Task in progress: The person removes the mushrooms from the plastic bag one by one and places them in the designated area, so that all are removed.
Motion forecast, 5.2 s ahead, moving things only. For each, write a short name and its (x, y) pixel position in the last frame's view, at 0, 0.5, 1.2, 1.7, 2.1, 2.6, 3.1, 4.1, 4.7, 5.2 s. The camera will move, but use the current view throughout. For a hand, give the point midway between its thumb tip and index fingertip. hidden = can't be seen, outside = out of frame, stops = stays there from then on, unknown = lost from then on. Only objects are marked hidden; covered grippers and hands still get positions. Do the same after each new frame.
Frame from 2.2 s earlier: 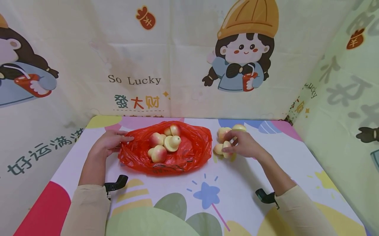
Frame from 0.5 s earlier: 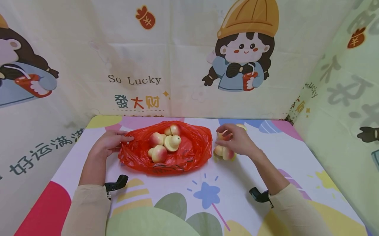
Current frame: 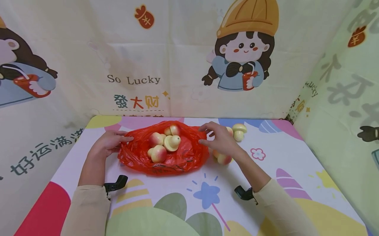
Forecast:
cream toy mushroom with pink cap: (172, 143) (172, 143) (172, 143) (171, 143) (170, 143) (170, 144) (172, 145) (187, 138) (199, 135) (208, 134)
right hand: (199, 137) (192, 134) (173, 141) (166, 145) (165, 147) (167, 148) (169, 148) (183, 141) (194, 137) (204, 137)

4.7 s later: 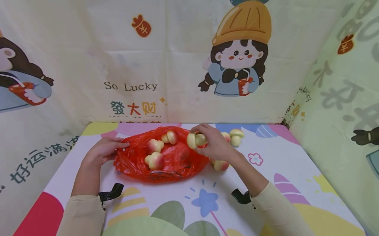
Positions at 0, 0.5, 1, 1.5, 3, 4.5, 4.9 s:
cream toy mushroom with pink cap: (196, 140) (205, 140) (218, 141) (228, 143) (237, 151) stops
right hand: (192, 142) (201, 142) (213, 143) (225, 144) (237, 152) (237, 149) (234, 147)

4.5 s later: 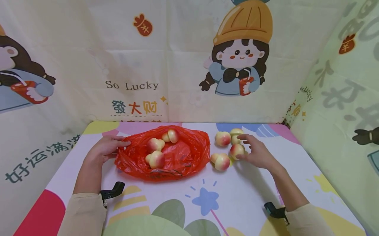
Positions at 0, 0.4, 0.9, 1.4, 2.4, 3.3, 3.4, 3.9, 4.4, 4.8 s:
cream toy mushroom with pink cap: (156, 159) (156, 159) (156, 159) (156, 159) (156, 159) (154, 158) (155, 157) (157, 157) (162, 156) (166, 155)
right hand: (238, 148) (234, 146) (218, 142) (193, 140) (156, 156) (150, 159) (150, 158) (153, 158) (158, 156) (162, 155)

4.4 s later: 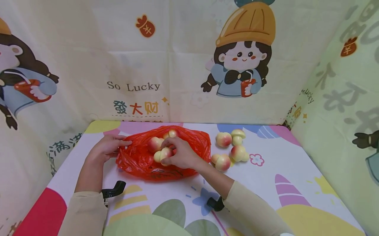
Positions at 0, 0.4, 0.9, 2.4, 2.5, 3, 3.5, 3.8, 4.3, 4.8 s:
cream toy mushroom with pink cap: (163, 156) (168, 156) (176, 155) (218, 160) (222, 160) (240, 160) (244, 165) stops
right hand: (160, 156) (163, 155) (173, 155) (219, 160) (222, 160) (240, 160) (245, 165) stops

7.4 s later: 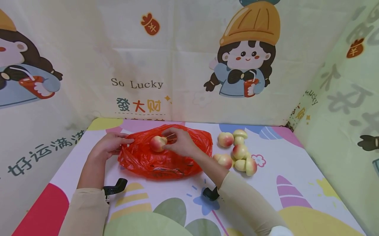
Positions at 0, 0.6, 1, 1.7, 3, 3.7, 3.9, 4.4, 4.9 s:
cream toy mushroom with pink cap: (158, 144) (158, 143) (157, 143) (157, 143) (161, 148) (170, 155) (174, 156) (186, 162) (196, 166)
right hand: (161, 141) (155, 143) (154, 143) (154, 144) (157, 149) (166, 156) (171, 157) (183, 163) (194, 168)

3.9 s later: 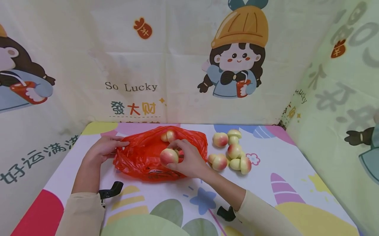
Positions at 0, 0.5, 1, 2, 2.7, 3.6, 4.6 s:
cream toy mushroom with pink cap: (170, 157) (181, 162) (192, 166) (209, 177) (219, 179) (221, 177) (221, 177)
right hand: (166, 158) (179, 163) (189, 167) (207, 178) (216, 181) (219, 177) (218, 176)

